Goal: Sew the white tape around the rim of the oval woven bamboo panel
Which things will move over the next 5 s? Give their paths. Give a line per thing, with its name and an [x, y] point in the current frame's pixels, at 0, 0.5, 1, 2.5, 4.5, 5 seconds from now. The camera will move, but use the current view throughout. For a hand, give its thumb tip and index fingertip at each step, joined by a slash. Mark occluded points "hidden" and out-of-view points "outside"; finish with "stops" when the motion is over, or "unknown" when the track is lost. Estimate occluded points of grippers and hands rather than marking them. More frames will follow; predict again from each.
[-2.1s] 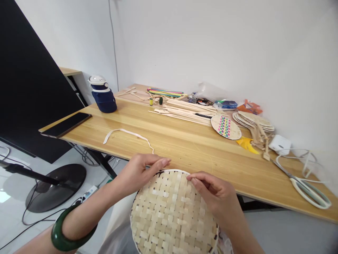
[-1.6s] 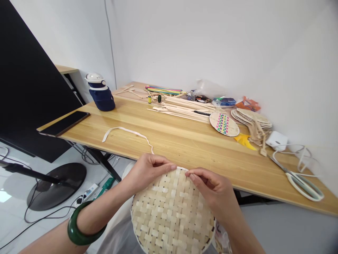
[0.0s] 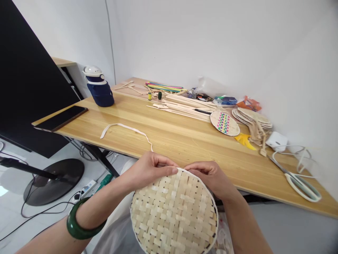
oval woven bamboo panel: [174, 213] [174, 211] [174, 204] [174, 209] [162, 208] [159, 211]
left hand: [180, 170]/[182, 174] [180, 169]/[183, 172] [181, 170]/[183, 174] [180, 170]/[178, 175] [169, 162]/[165, 171] [163, 162]/[155, 173]

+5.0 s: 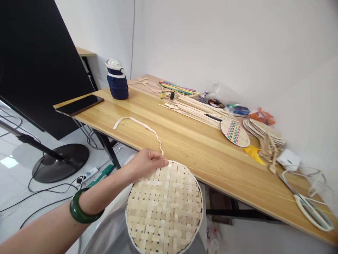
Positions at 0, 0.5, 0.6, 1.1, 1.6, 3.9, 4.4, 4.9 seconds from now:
oval woven bamboo panel: [164, 208] [171, 210] [171, 210] [170, 211] [168, 211] [169, 198] [176, 206] [181, 213]
sewing needle with thread: hidden [230, 162] [198, 165] [189, 171] [189, 171] hidden [219, 149] [190, 167]
left hand: [172, 161]/[163, 171] [184, 167]/[176, 175] [184, 167]/[176, 176] [184, 168]/[178, 179] [184, 169]/[179, 181] [181, 163]/[176, 171] [187, 170]/[182, 179] [191, 177]/[188, 187]

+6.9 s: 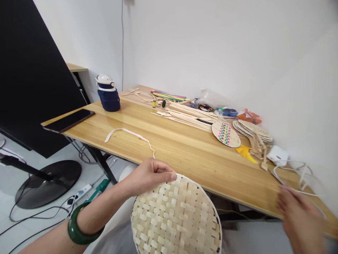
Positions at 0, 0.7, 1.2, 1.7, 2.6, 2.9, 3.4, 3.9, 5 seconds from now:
oval woven bamboo panel: [176, 218] [178, 215] [179, 221] [178, 223] [179, 225] [178, 224] [178, 223] [179, 221] [159, 182]
white fabric tape: [144, 139] [146, 138] [147, 139] [147, 140] [147, 139] [147, 139] [148, 140] [147, 139] [134, 134]
left hand: [178, 177]/[176, 182] [183, 179]/[181, 185] [183, 182]/[183, 186] [182, 181]/[183, 186] [183, 181]/[182, 187] [184, 181]/[185, 180] [183, 180]/[181, 183] [183, 177]/[181, 181] [164, 155]/[159, 161]
right hand: [273, 185]/[278, 189] [185, 178]/[181, 180] [186, 179]/[182, 184] [189, 181]/[184, 183] [188, 181]/[185, 184] [189, 181]/[183, 184] [189, 183]/[182, 184] [187, 177]/[185, 181] [190, 158]/[184, 160]

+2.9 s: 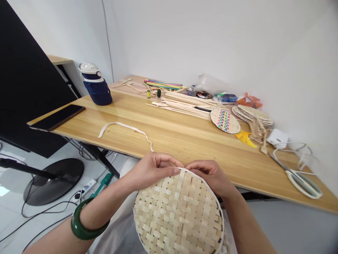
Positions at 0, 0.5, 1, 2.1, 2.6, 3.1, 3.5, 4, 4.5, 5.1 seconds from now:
oval woven bamboo panel: [178, 213] [178, 212] [179, 210] [158, 175] [131, 169] [151, 188] [149, 196] [151, 200] [150, 202] [156, 198]
white fabric tape: [141, 131] [142, 132] [141, 132] [127, 127] [110, 124] [127, 127] [126, 127] [128, 128] stops
sewing needle with thread: hidden hidden hidden hidden hidden hidden [166, 158] [166, 159] [167, 161] [169, 165]
left hand: [182, 171]/[183, 170] [181, 170]/[180, 173] [181, 168]/[180, 172] [160, 147]/[156, 153] [122, 135]/[121, 143] [152, 150]/[149, 159] [161, 159]/[159, 167] [161, 160]/[159, 168] [161, 162]/[161, 172] [164, 164]/[167, 172]
right hand: [188, 171]/[183, 174] [188, 172]/[181, 174] [185, 167]/[184, 171] [187, 148]/[180, 150] unknown

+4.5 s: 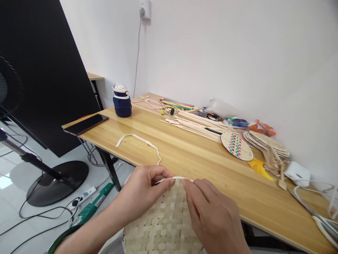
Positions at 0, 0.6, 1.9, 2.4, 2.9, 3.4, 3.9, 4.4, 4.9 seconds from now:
oval woven bamboo panel: [164, 222] [168, 219] [172, 219] [169, 214] [179, 224] [182, 231] [182, 231] [185, 229] [182, 224]
sewing needle with thread: [182, 181] [183, 185] hidden hidden [245, 178] [227, 180] [209, 182] [189, 184] [200, 183]
left hand: [176, 181]/[174, 191] [178, 183]/[180, 193] [171, 176]/[168, 183] [162, 168]/[156, 173] [186, 186]/[179, 189] [189, 188]/[184, 193] [187, 188]/[185, 191] [191, 189]/[188, 193] [188, 187]/[189, 187]
right hand: [190, 189]/[183, 192] [188, 190]/[186, 203] unknown

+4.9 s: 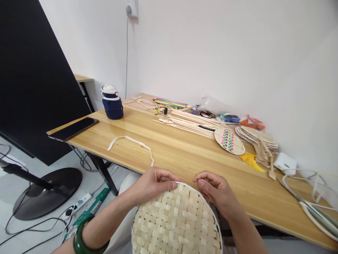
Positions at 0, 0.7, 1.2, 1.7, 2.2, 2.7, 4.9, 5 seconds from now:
oval woven bamboo panel: [177, 224] [178, 223] [178, 223] [177, 223] [178, 226] [177, 228] [157, 214] [162, 216]
left hand: [182, 186]/[183, 186] [181, 184]/[180, 188] [182, 188]/[182, 190] [182, 188]/[181, 190] [181, 188]/[181, 191] [181, 188]/[180, 193] [157, 175]/[152, 187] [162, 177]/[157, 189]
right hand: [196, 180]/[192, 184] [185, 183]/[180, 186] [185, 186]/[181, 191] [183, 185]/[183, 188] [183, 188]/[183, 193] [183, 187]/[185, 190] unknown

